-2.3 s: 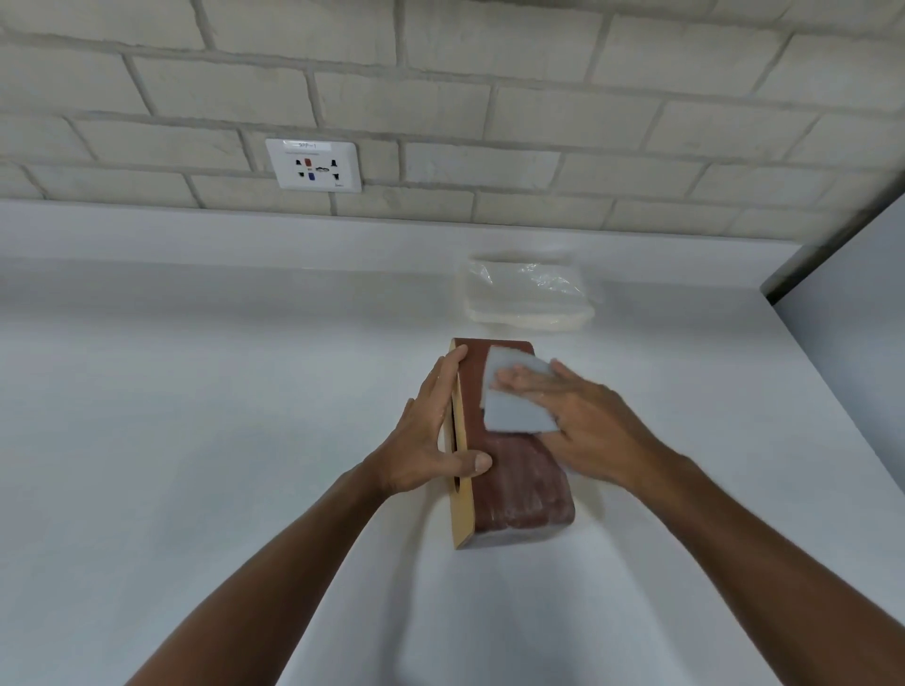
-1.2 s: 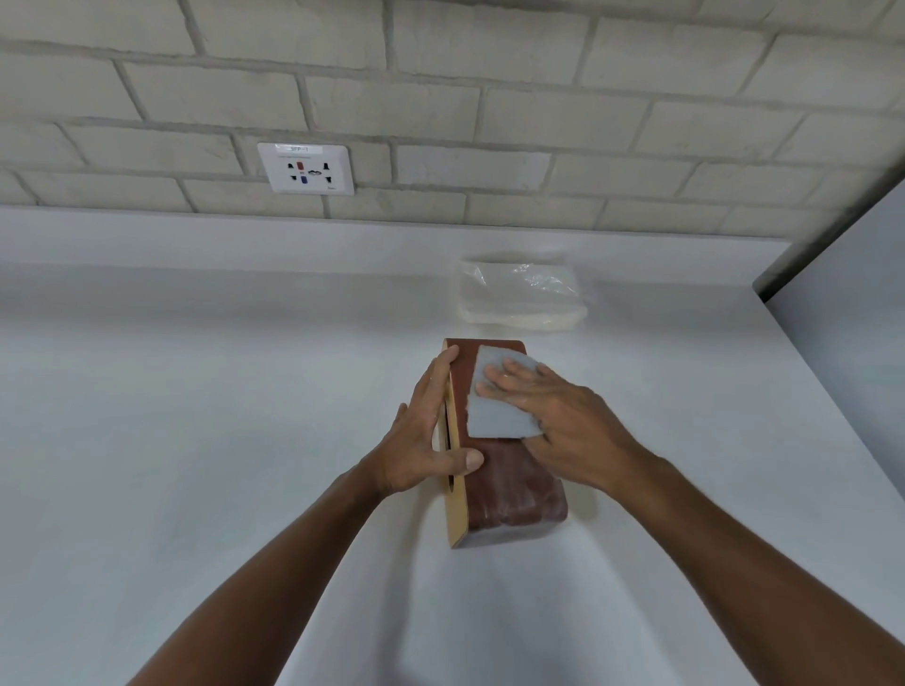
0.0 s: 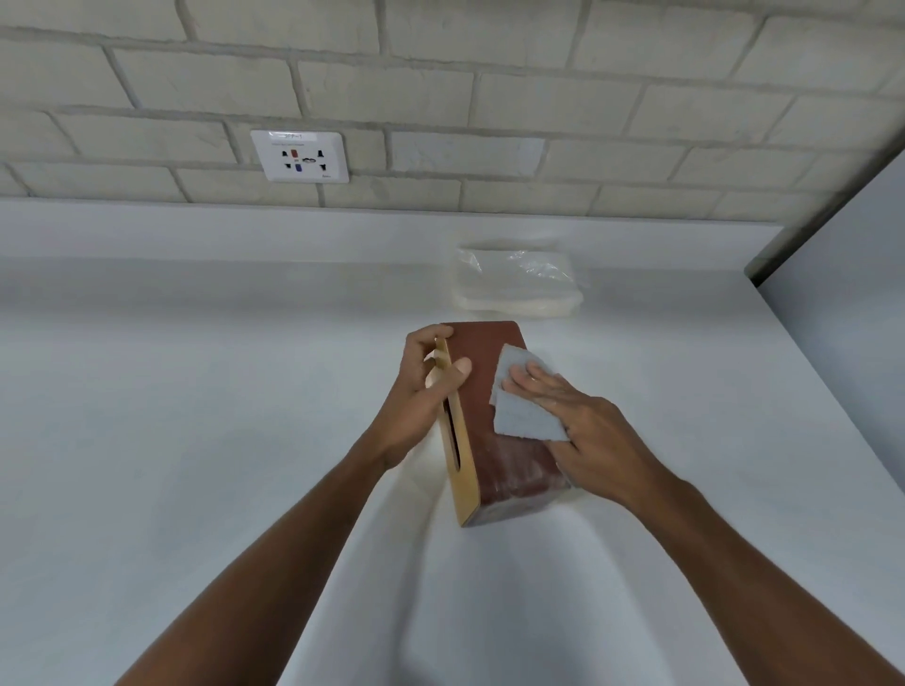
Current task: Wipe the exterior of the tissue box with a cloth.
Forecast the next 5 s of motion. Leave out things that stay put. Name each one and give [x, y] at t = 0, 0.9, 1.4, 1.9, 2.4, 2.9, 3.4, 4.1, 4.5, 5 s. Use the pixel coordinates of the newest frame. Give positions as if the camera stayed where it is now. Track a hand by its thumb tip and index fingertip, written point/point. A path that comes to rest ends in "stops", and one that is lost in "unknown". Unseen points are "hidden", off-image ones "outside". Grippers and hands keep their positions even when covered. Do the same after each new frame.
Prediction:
gray cloth: [529, 395] [531, 396] [535, 403] [525, 397] [519, 417] [498, 345] [530, 390] [514, 463] [511, 432] [510, 460]
right hand: [538, 423]/[504, 380] [547, 431]/[508, 375] [550, 428]/[522, 374] [542, 421]/[507, 377] [532, 454]/[494, 403] [501, 365]/[481, 328] [539, 417]/[515, 368] [536, 490]/[491, 437] [523, 465]/[485, 410] [536, 488]/[484, 434]

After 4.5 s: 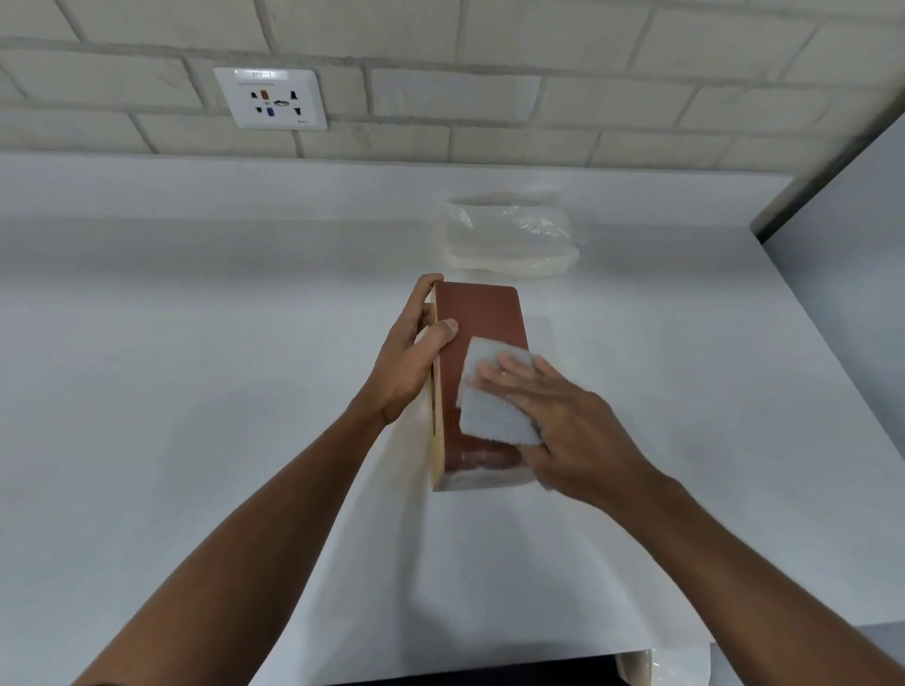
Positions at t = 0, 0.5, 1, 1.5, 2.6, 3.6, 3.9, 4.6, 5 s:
gray cloth: [499, 393] [497, 421] [493, 427] [542, 384] [506, 403] [544, 429] [531, 354] [523, 446] [542, 456]
left hand: [450, 318]/[450, 282] [451, 321]/[452, 282] [457, 316]/[449, 275] [462, 361]/[434, 288] [457, 357]/[456, 311] stops
right hand: [511, 427]/[472, 371] [525, 450]/[470, 395] [502, 456]/[457, 408] [558, 410]/[525, 350] [521, 437]/[479, 380] [571, 464]/[527, 395] [536, 377]/[523, 329] [532, 467]/[499, 425] [543, 473]/[519, 432]

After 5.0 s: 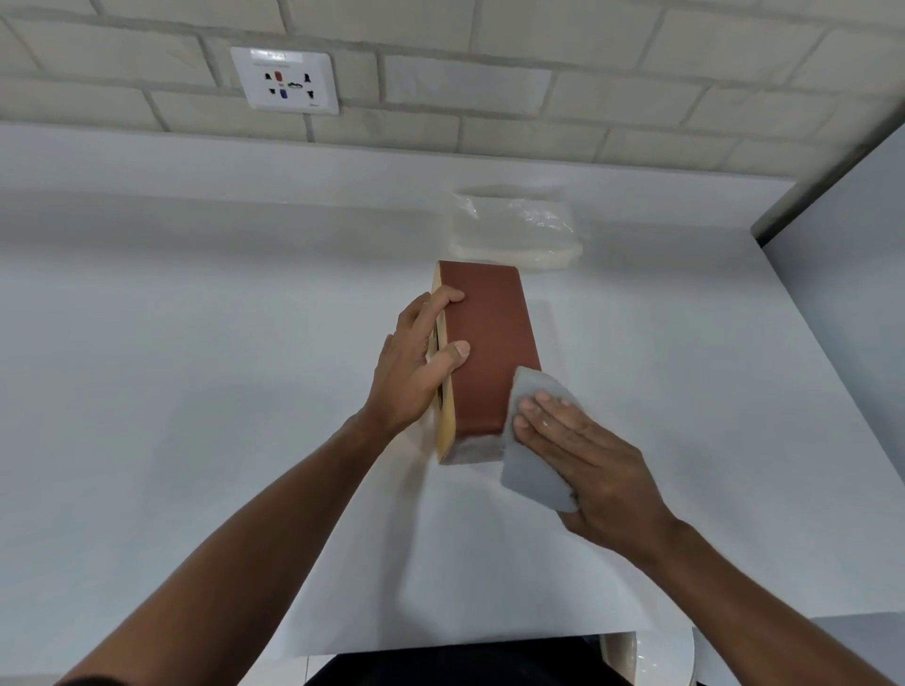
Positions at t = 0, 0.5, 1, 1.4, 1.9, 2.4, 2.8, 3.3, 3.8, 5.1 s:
brown tissue box with wooden lid: [486, 361] [488, 361] [487, 362] [486, 359] [488, 358] [490, 357] [489, 356] [487, 354] [493, 356] [511, 328]
gray cloth: [540, 438] [517, 438] [528, 408] [538, 391] [546, 380] [515, 443] [512, 433] [567, 424] [565, 421] [598, 330]
left hand: [459, 344]/[465, 296] [459, 345]/[463, 298] [464, 349]/[458, 283] [459, 362]/[443, 325] [455, 470]/[478, 348] [473, 455]/[473, 348] [475, 448]/[474, 351] [476, 454]/[475, 352] [485, 457]/[452, 331] [486, 260]/[452, 218]
right hand: [541, 455]/[519, 414] [518, 456]/[496, 409] [551, 436]/[513, 376] [562, 428]/[524, 356] [563, 408]/[531, 347] [506, 467]/[482, 421] [509, 453]/[483, 410] [573, 444]/[559, 387] [571, 380]/[544, 387] [601, 272]/[585, 319]

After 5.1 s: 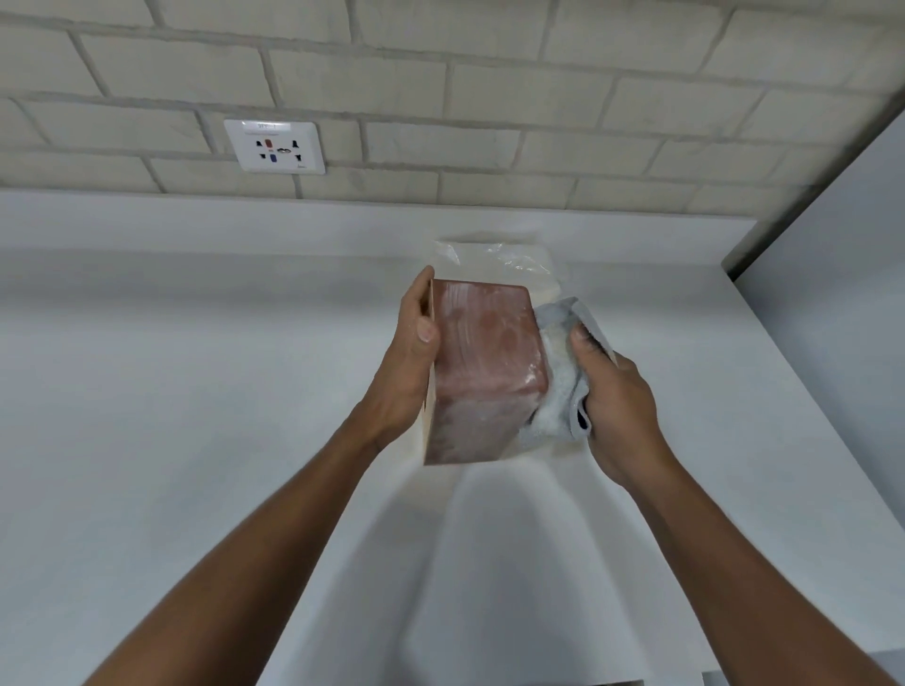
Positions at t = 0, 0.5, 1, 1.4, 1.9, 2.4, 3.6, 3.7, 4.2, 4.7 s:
gray cloth: [567, 372] [518, 300] [480, 300] [461, 314] [514, 315] [472, 309] [520, 301] [487, 306] [529, 313] [484, 323]
left hand: [450, 314]/[427, 269] [494, 401]/[431, 269] [496, 386]/[439, 274] [494, 384]/[448, 273] [489, 386]/[433, 280] [493, 387]/[440, 278] [495, 386]/[436, 275] [498, 389]/[436, 274] [497, 394]/[436, 275] [501, 405]/[452, 274]
right hand: [562, 318]/[557, 360] [522, 315]/[499, 268] [495, 315]/[449, 278] [474, 327]/[425, 298] [527, 324]/[484, 293] [485, 323]/[444, 282] [536, 318]/[498, 275] [505, 327]/[463, 288] [542, 330]/[503, 292] [501, 343]/[452, 304]

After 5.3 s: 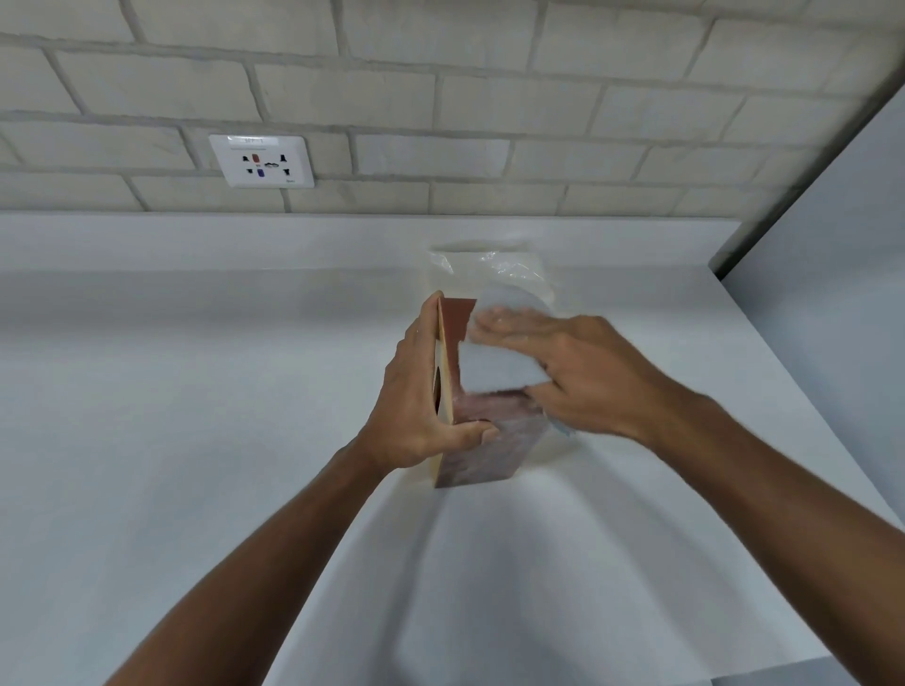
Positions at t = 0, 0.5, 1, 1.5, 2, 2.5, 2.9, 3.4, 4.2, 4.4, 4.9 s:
gray cloth: [505, 347] [522, 338] [538, 348] [568, 390] [563, 384] [541, 359] [548, 361] [498, 354] [468, 328] [489, 391] [475, 342]
left hand: [510, 414]/[438, 289] [513, 417]/[438, 294] [506, 421]/[437, 297] [501, 424]/[443, 294] [501, 425]/[443, 294] [501, 427]/[441, 293] [500, 426]/[446, 292] [501, 433]/[443, 297] [503, 424]/[471, 295] [511, 426]/[450, 297] [503, 425]/[469, 299]
right hand: [528, 371]/[477, 325] [544, 361]/[498, 316] [566, 366]/[519, 315] [589, 403]/[549, 340] [579, 407]/[546, 342] [551, 394]/[504, 338] [563, 398]/[508, 332] [494, 402]/[461, 344] [476, 338]/[430, 315] [472, 431]/[443, 394] [475, 368]/[438, 333]

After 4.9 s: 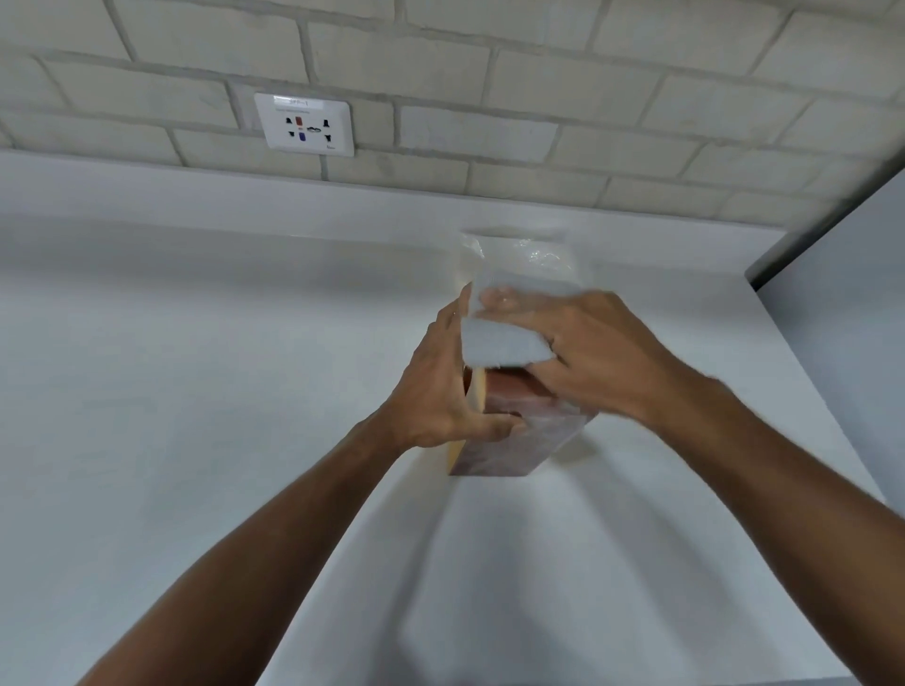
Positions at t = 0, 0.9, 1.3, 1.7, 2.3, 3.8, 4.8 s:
brown tissue box with wooden lid: [519, 385] [525, 380] [524, 379] [526, 381] [524, 384] [519, 389] [502, 393]
gray cloth: [512, 325] [544, 411] [538, 417] [539, 424] [597, 422] [667, 296] [597, 335]
left hand: [532, 412]/[510, 281] [535, 421]/[487, 286] [525, 416]/[480, 282] [542, 423]/[487, 282] [531, 421]/[486, 284] [527, 372]/[476, 268] [477, 292]/[467, 316]
right hand: [511, 352]/[475, 313] [543, 439]/[501, 393] [533, 442]/[498, 396] [535, 447]/[506, 398] [610, 437]/[569, 393] [707, 268]/[687, 293] [612, 315]/[604, 326]

